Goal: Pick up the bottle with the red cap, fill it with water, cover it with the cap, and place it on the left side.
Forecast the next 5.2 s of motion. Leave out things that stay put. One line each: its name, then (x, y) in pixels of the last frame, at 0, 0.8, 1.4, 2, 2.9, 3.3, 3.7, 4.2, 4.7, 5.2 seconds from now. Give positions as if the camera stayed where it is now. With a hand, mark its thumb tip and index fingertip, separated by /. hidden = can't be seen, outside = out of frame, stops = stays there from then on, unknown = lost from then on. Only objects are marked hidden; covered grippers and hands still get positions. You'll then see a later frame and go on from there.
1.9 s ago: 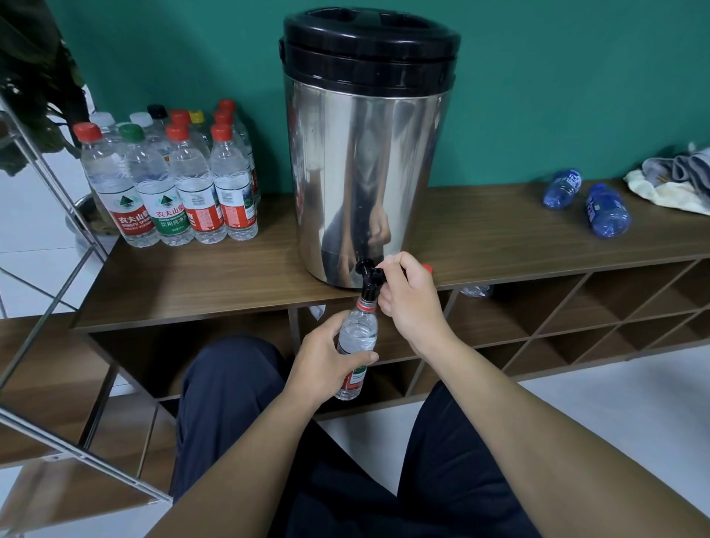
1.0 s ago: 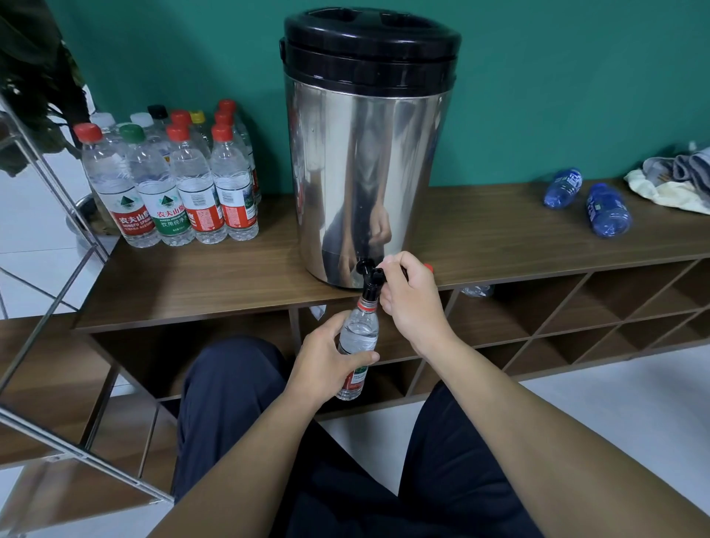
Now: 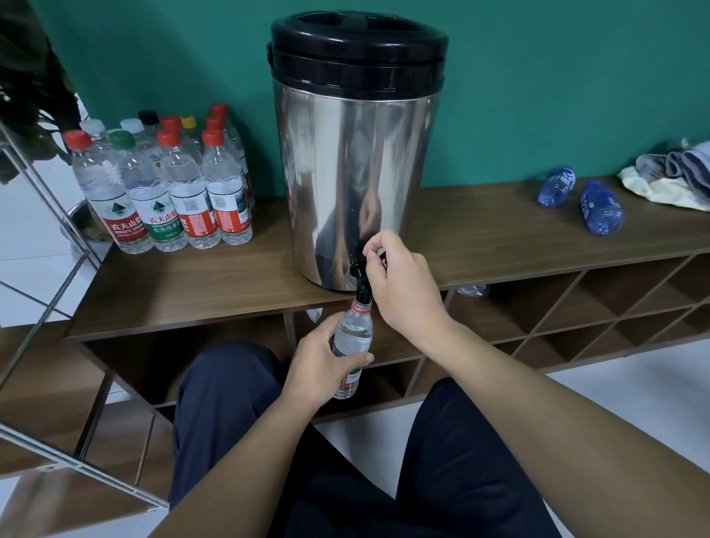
clear bottle with red and white label: (352, 349) (358, 351) (373, 351) (377, 348) (304, 309) (258, 291) (224, 256) (187, 248) (174, 240) (179, 245)
red bottle cap: hidden hidden (421, 271) (402, 303) (290, 243) (240, 226) (192, 181) (145, 179) (137, 172) (139, 174)
black dispenser tap lever: (362, 254) (367, 272) stops
left hand: (373, 356)/(357, 313) (381, 362)/(368, 329) (394, 362)/(383, 328) (401, 364)/(392, 319) (319, 319)/(308, 263) (273, 298)/(254, 243) (238, 251)/(210, 206) (196, 241)/(172, 203) (191, 232)/(158, 212) (194, 207)/(203, 211)
right hand: (377, 253)/(372, 254) (417, 262)/(420, 262) (417, 276)/(417, 260) (402, 310)/(393, 298) (298, 261)/(258, 222) (241, 241)/(229, 225) (170, 193)/(194, 187) (144, 179)/(156, 186) (135, 178)/(136, 176) (220, 180)/(221, 193)

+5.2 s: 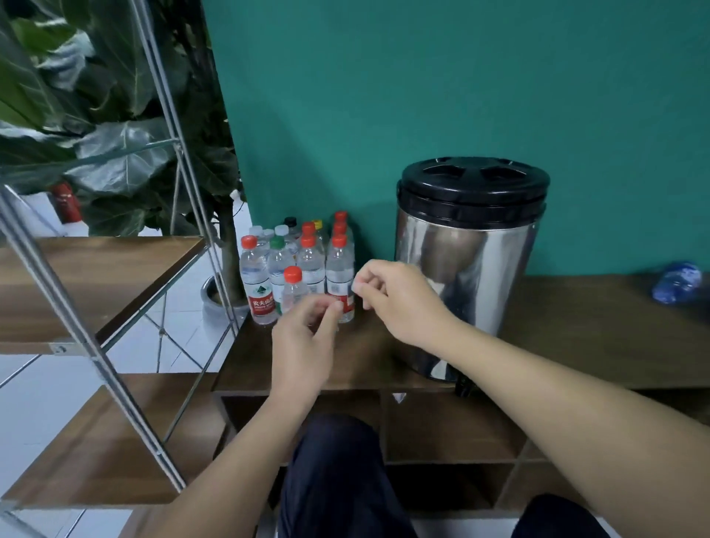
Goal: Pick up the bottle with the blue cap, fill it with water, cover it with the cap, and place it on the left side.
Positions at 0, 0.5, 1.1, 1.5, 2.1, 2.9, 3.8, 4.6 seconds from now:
blue-labelled plastic bottle: outside outside outside outside (690, 344) (575, 331) (520, 356) (493, 418)
blue bottle cap: hidden outside outside outside outside (593, 263) hidden (539, 342)
left hand: (335, 304)/(342, 308) (648, 317)/(664, 326) outside/(706, 318) outside (697, 333)/(696, 337) (649, 333)/(607, 310) (596, 362)/(546, 329) (558, 432)/(539, 386)
right hand: (357, 285)/(357, 295) (685, 346)/(676, 332) outside outside outside (661, 304)/(649, 294) (551, 272)/(613, 308) (553, 355)/(548, 347)

